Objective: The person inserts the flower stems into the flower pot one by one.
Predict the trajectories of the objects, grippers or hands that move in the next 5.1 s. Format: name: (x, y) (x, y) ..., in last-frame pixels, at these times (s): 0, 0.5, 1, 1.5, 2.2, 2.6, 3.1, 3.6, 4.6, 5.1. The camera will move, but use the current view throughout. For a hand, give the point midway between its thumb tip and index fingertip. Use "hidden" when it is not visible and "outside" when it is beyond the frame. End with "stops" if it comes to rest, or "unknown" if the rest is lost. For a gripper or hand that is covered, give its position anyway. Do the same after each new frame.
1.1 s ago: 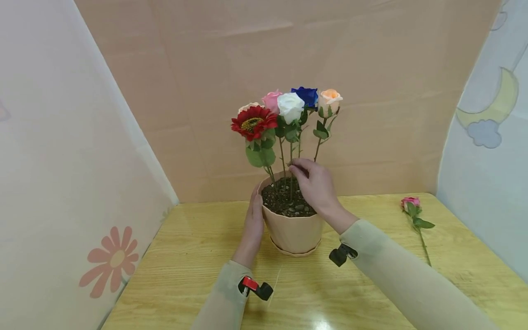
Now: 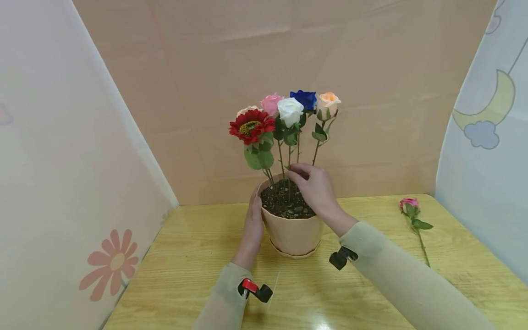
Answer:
hot pink rose: (417, 228) (417, 228) (417, 228) (417, 228) (417, 228) (417, 228) (417, 228) (417, 229) (407, 226) (399, 204)
right hand: (292, 170) (306, 168) (363, 172) (415, 193) (436, 229) (437, 236) (436, 243) (432, 246) (430, 242) (415, 221)

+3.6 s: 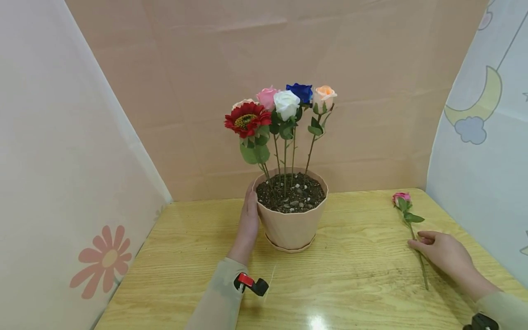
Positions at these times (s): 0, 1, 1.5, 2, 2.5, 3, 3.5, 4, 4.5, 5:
hot pink rose: (410, 223) (400, 219) (393, 198) (378, 177) (365, 145) (337, 122) (314, 134) (307, 141) (302, 147) (301, 151)
right hand: (423, 239) (422, 236) (407, 215) (387, 195) (369, 166) (336, 145) (313, 152) (308, 161) (303, 168) (302, 172)

